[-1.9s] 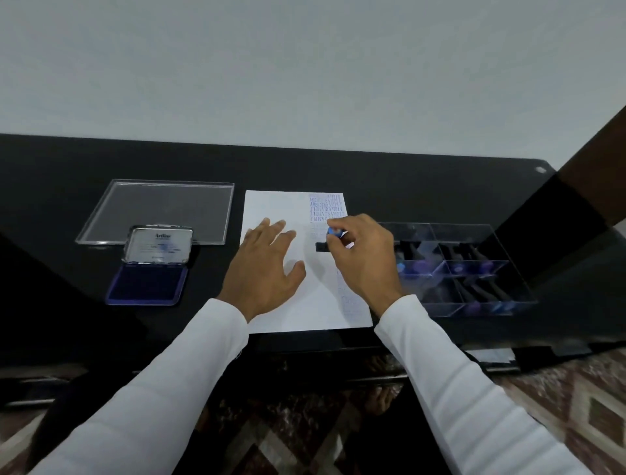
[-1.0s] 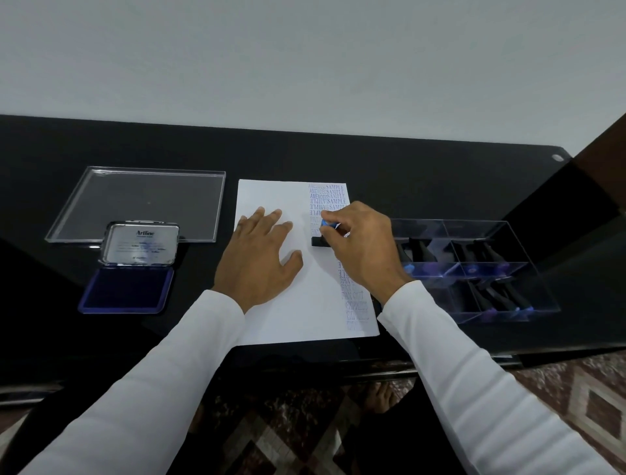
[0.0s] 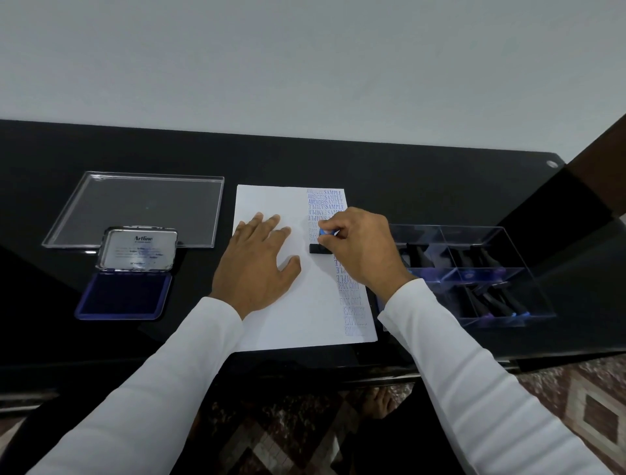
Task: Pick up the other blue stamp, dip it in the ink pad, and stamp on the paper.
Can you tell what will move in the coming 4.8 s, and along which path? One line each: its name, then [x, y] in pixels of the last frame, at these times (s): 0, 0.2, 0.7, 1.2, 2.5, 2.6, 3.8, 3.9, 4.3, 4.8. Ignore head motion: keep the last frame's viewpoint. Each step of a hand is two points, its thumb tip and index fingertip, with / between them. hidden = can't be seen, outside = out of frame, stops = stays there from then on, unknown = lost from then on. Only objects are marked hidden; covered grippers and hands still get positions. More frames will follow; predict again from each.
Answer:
black stamp with blue knob: [324, 242] [323, 242] [324, 241] [324, 241] [324, 242] [324, 243] [325, 242] [324, 242] [345, 224] [356, 226]
right hand: [322, 233]/[322, 224] [320, 235]/[322, 227] [322, 229]/[322, 216] [321, 231]/[321, 222] [323, 235]/[323, 229] [322, 235]/[323, 230] [322, 231]/[322, 224] [322, 231]/[322, 224] [362, 212]/[358, 205] [378, 213]/[375, 208]

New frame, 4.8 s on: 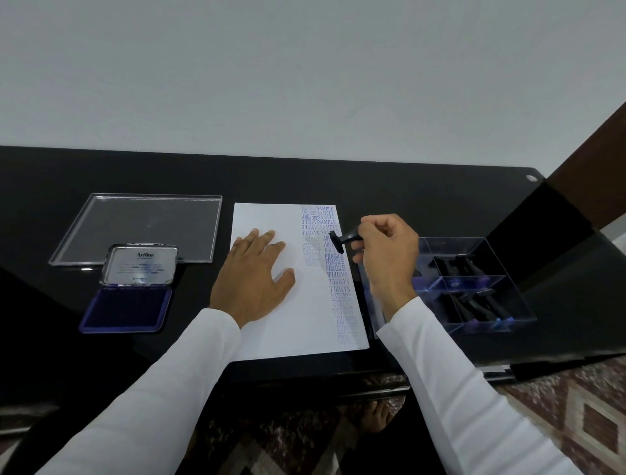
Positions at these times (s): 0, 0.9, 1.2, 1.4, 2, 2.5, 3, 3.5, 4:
black stamp with blue knob: [345, 239] [346, 239] [345, 239] [342, 237] [234, 260] [135, 284] [110, 295] [103, 302] [103, 305]
left hand: [291, 265]/[282, 239] [290, 266]/[281, 240] [291, 265]/[282, 240] [290, 264]/[282, 236] [193, 290]/[176, 253] [94, 326]/[69, 290] [75, 336]/[66, 302] stops
right hand: [365, 226]/[362, 222] [367, 227]/[363, 223] [366, 227]/[363, 222] [362, 226]/[359, 221] [251, 242]/[248, 235] [142, 274]/[137, 262] [108, 291]/[106, 273] [96, 296]/[97, 276] [102, 298]/[101, 284]

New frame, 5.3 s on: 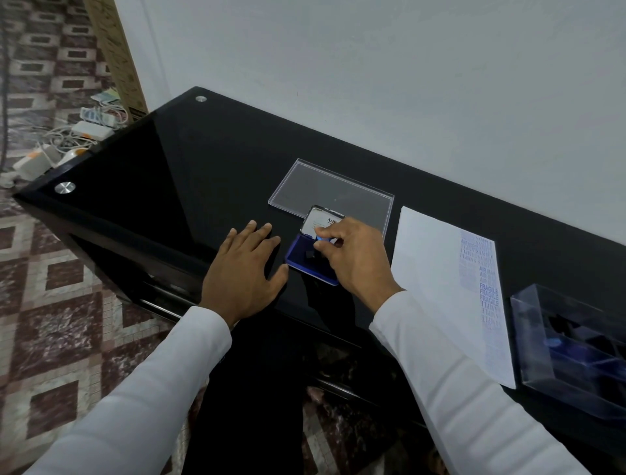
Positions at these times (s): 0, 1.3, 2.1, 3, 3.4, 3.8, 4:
right hand: [317, 241]/[319, 228] [318, 241]/[321, 229] [317, 239]/[321, 224] [319, 241]/[321, 226] [318, 243]/[321, 232] [317, 241]/[320, 227] [329, 236]/[332, 221]

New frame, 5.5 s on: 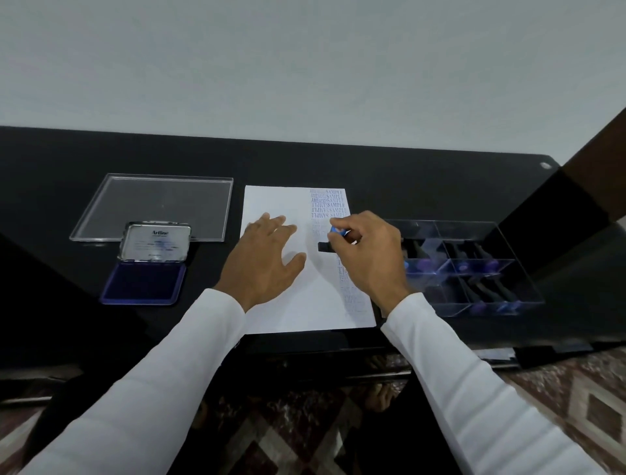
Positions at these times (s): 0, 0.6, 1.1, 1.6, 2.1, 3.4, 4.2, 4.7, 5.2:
right hand: [334, 231]/[335, 219] [325, 230]/[328, 219] [323, 232]/[326, 221] [324, 232]/[327, 223] [323, 234]/[326, 224] [324, 227]/[326, 218] [324, 229]/[325, 222] [325, 232]/[326, 231] [325, 232]/[326, 230]

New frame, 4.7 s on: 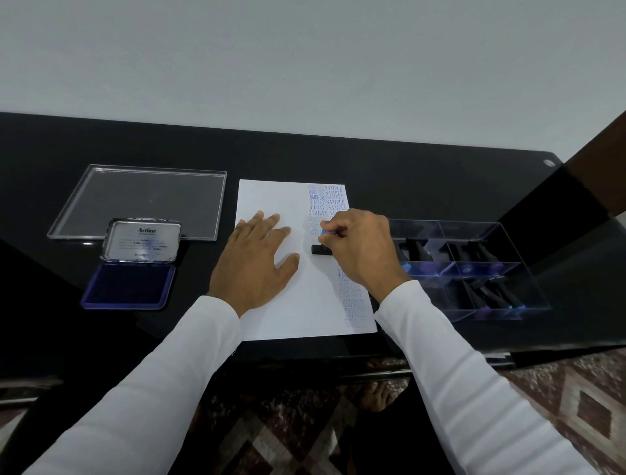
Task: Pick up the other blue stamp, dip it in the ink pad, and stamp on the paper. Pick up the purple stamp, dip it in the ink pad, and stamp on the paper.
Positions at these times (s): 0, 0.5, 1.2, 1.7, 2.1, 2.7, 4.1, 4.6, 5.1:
black stamp with blue knob: [326, 244] [326, 244] [326, 243] [326, 244] [332, 238] [355, 233] [420, 244] [409, 251] [403, 249]
left hand: [296, 251]/[287, 223] [296, 251]/[288, 223] [297, 251]/[288, 223] [296, 251]/[287, 223] [296, 251]/[287, 223] [296, 251]/[287, 225] [362, 263]/[357, 236] [359, 268]/[353, 246] [358, 267]/[352, 247]
right hand: [325, 232]/[326, 231] [325, 232]/[326, 230] [325, 232]/[326, 232] [324, 232]/[326, 228] [335, 226]/[335, 221] [371, 219]/[370, 215] [421, 251]/[423, 242] [411, 247]/[403, 259] [404, 243]/[407, 267]

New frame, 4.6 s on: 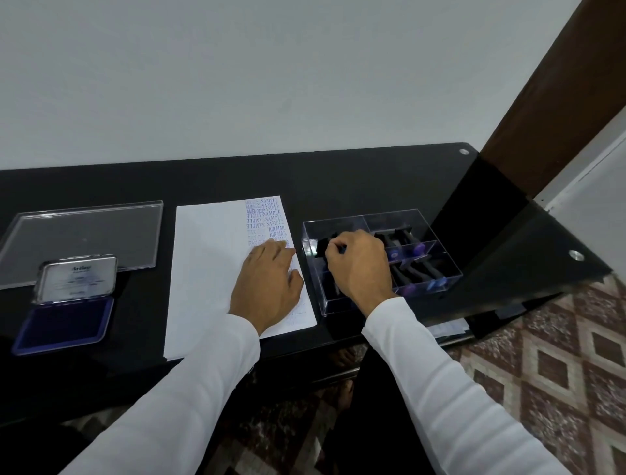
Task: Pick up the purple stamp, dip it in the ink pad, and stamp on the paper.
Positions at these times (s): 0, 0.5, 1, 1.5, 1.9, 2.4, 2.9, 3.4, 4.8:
black stamp with purple knob: [414, 241] [414, 241] [414, 241] [414, 241] [414, 241] [414, 241] [412, 245] [403, 250] [93, 289]
left hand: [296, 269]/[290, 250] [294, 269]/[290, 251] [307, 253]/[308, 232] [370, 266]/[364, 245] [374, 272]/[369, 254] [372, 273]/[366, 258] [374, 272]/[366, 253] [373, 271]/[365, 252] [26, 337]/[7, 309]
right hand: [336, 242]/[332, 254] [329, 239]/[336, 261] [346, 249]/[344, 253] [403, 267]/[404, 272] [397, 264]/[402, 279] [388, 255]/[399, 287] [410, 259]/[408, 252] [404, 260]/[406, 245] [52, 302]/[45, 271]

